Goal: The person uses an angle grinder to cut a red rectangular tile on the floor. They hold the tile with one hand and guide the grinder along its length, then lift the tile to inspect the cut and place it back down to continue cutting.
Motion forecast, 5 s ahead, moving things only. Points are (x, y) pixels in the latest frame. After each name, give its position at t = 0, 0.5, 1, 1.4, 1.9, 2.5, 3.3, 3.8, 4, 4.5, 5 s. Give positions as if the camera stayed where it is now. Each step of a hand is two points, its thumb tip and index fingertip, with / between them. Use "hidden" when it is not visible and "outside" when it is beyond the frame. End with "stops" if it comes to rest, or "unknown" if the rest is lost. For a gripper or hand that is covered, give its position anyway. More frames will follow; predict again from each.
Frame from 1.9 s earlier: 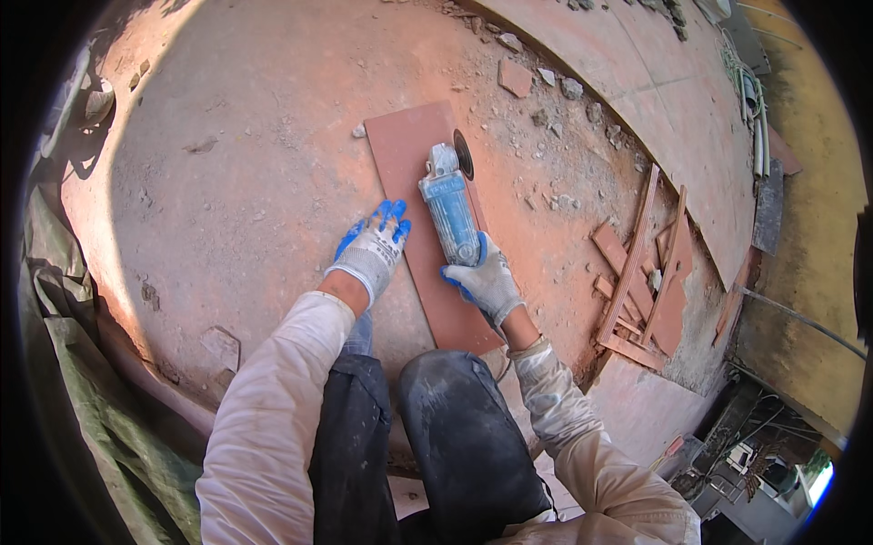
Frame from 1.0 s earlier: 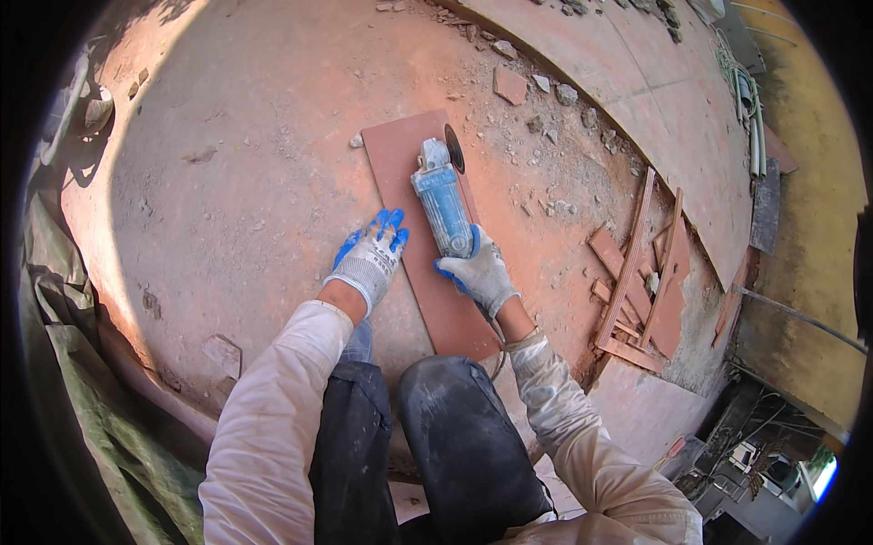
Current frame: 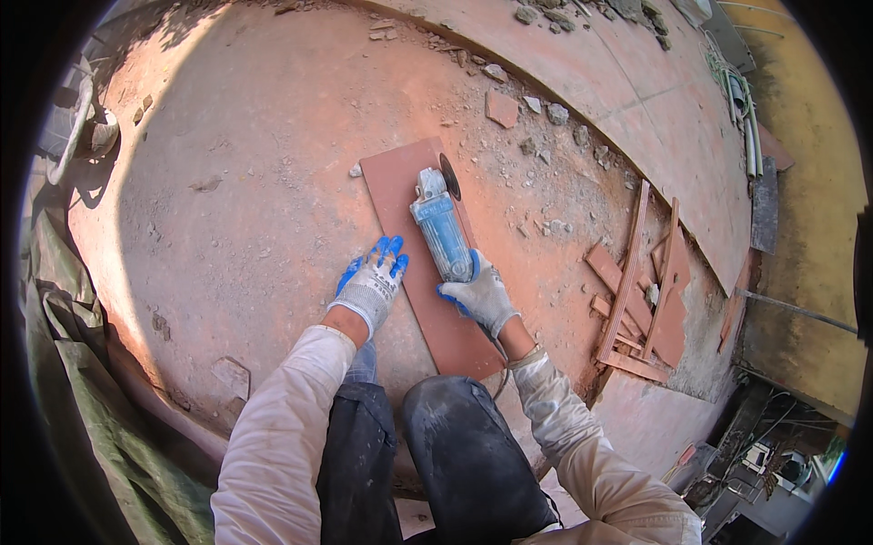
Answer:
blue angle grinder: (439, 226) (435, 217) (434, 209) (432, 204) (430, 201) (426, 193) (421, 182) stops
right hand: (442, 286)/(461, 262) (439, 279)/(456, 255) (436, 268)/(454, 244) (431, 263)/(450, 241) (429, 260)/(449, 241) (426, 251)/(444, 233) (425, 239)/(442, 224) (423, 235)/(438, 222) (423, 237)/(437, 221) (422, 241)/(435, 225) (419, 244)/(434, 224)

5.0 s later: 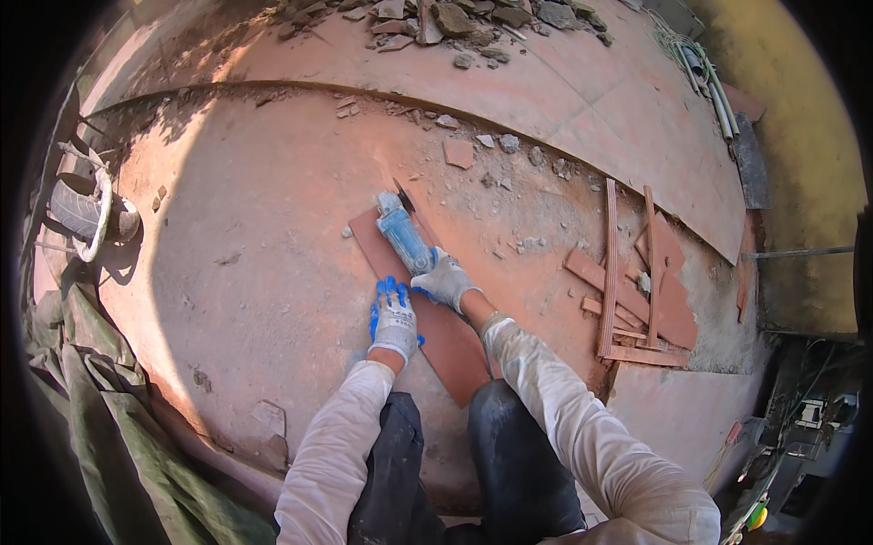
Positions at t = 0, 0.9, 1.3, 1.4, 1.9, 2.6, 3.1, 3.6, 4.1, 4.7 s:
blue angle grinder: (402, 232) (405, 243) (410, 246) (409, 243) (408, 242) (416, 255) (415, 257) (419, 264) (422, 271) (423, 271)
left hand: (422, 339)/(398, 283) (418, 328)/(388, 262) (411, 323)/(384, 254) (410, 325)/(383, 254) (410, 324)/(383, 254) (415, 296)/(379, 239) (414, 297)/(382, 241) (417, 301)/(386, 249) stops
right hand: (413, 282)/(425, 264) (417, 293)/(433, 268) (423, 298)/(437, 273) (421, 295)/(434, 274) (422, 292)/(433, 277) (431, 306)/(443, 287) (433, 310)/(442, 290) (438, 315)/(449, 297) stops

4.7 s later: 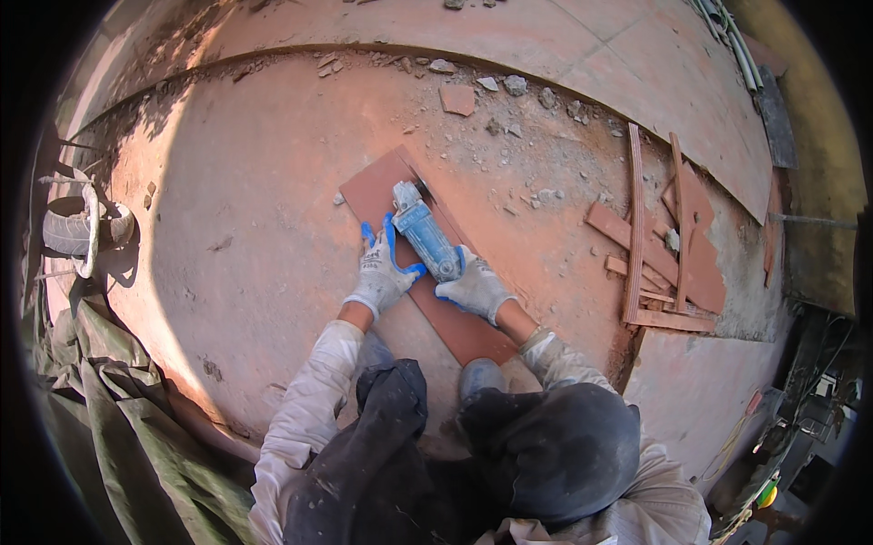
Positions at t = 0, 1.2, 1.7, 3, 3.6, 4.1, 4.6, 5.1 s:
blue angle grinder: (424, 233) (438, 250) (443, 258) (432, 241) (426, 227) (421, 220) (418, 219) (414, 209)
left hand: (423, 271)/(384, 214) (425, 266)/(401, 232) (423, 266)/(407, 240) (412, 245)/(396, 223) (405, 233)/(391, 213) (400, 223)/(388, 206) (399, 221)/(386, 204) (395, 212)/(382, 196)
right hand: (441, 288)/(451, 261) (455, 307)/(463, 278) (461, 313)/(468, 284) (447, 298)/(457, 276) (442, 284)/(453, 263) (438, 275)/(450, 255) (434, 273)/(445, 251) (430, 265)/(442, 242)

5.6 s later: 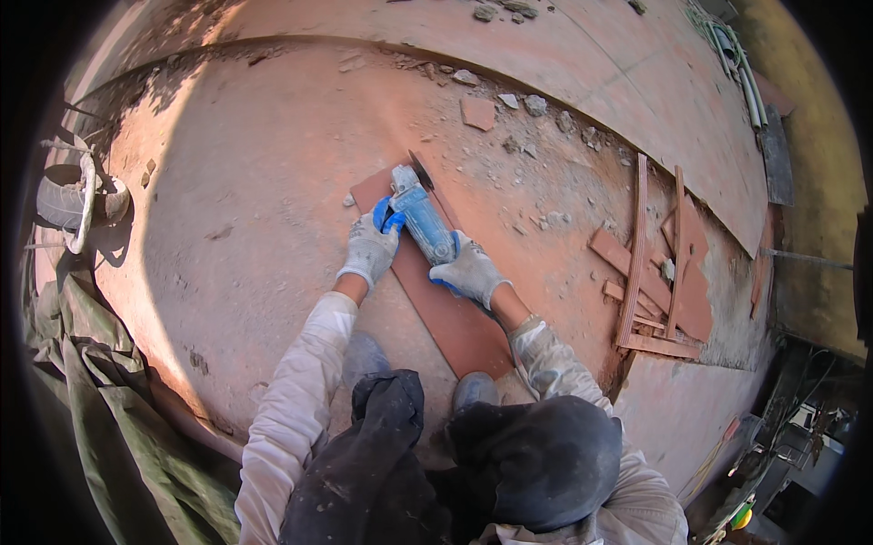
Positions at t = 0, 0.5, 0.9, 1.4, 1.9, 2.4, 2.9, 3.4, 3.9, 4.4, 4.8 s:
blue angle grinder: (421, 214) (419, 212) (418, 208) (419, 216) (436, 247) (446, 267) (455, 284) (462, 296) (460, 295) stops
left hand: (401, 215)/(389, 199) (397, 214)/(386, 198) (396, 208)/(384, 196) (400, 216)/(387, 199) (415, 249)/(401, 226) (423, 271)/(412, 250) (431, 289)/(421, 266) (442, 299)/(428, 271) (441, 297)/(426, 271) stops
right hand: (434, 272)/(445, 253) (432, 269)/(442, 249) (432, 264)/(443, 241) (434, 271)/(450, 243) (451, 306)/(463, 275) (461, 324)/(473, 292) (470, 341)/(483, 302) (475, 353)/(489, 315) (471, 351)/(484, 313) stops

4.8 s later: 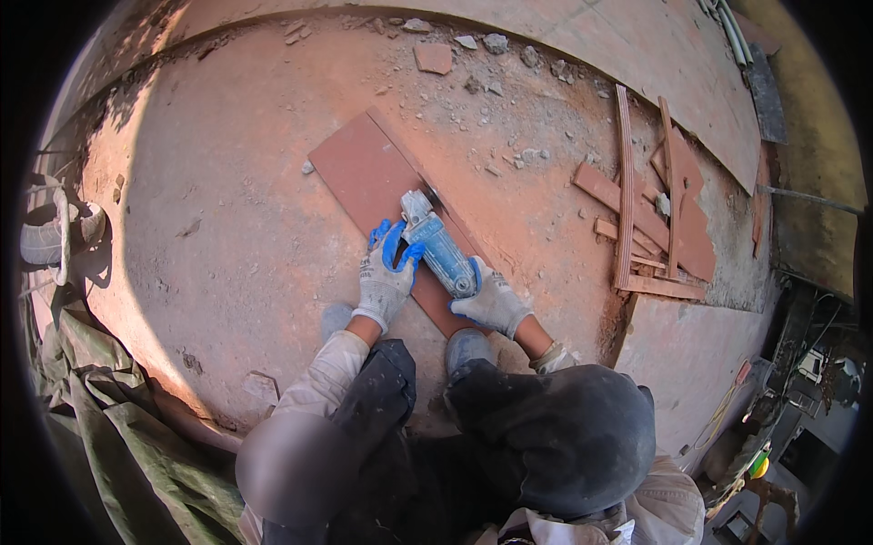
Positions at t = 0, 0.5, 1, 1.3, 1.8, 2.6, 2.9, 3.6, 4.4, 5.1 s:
blue angle grinder: (436, 244) (437, 244) (435, 239) (433, 237) (428, 233) (425, 227) (423, 224) (422, 227) (434, 251) (435, 255)
left hand: (416, 247)/(398, 225) (418, 246)/(398, 223) (415, 242)/(396, 221) (413, 238)/(394, 217) (408, 234)/(390, 214) (406, 229)/(388, 210) (404, 225)/(386, 206) (404, 230)/(387, 210) (417, 255)/(399, 230) (416, 258)/(399, 233)
right hand: (457, 302)/(466, 262) (455, 301)/(463, 270) (454, 299)/(462, 266) (450, 296)/(460, 264) (447, 291)/(458, 260) (446, 286)/(453, 253) (444, 284)/(451, 252) (444, 285)/(453, 249) (457, 309)/(466, 267) (455, 313)/(465, 277)

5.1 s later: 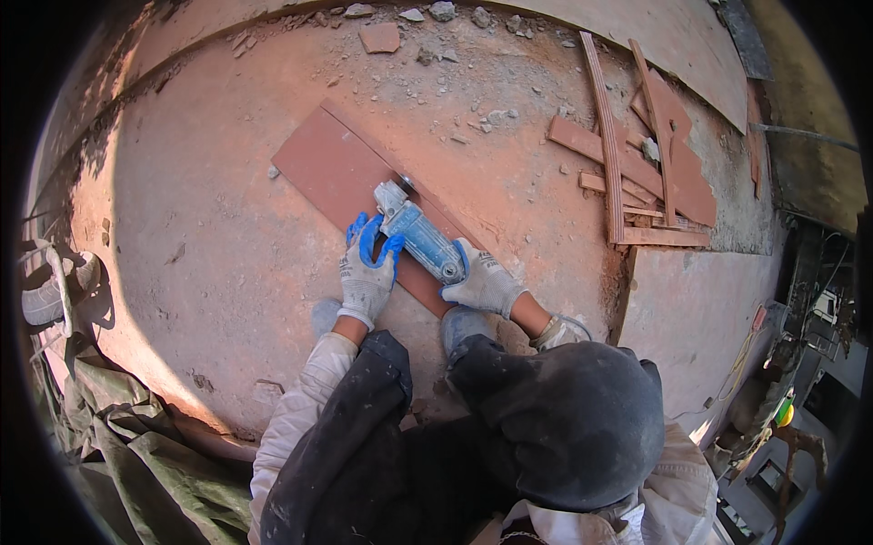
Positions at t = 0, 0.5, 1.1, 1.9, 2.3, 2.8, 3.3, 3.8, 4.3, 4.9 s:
blue angle grinder: (417, 234) (417, 232) (418, 234) (424, 241) (429, 244) (427, 244) (426, 246) (427, 246) (429, 248) (433, 252)
right hand: (447, 290)/(454, 252) (445, 291)/(453, 250) (444, 294)/(454, 251) (451, 298)/(457, 256) (455, 299)/(459, 259) (457, 300)/(464, 258) (456, 302)/(463, 259) (457, 302)/(466, 255) (456, 305)/(467, 256) (460, 309)/(467, 263)

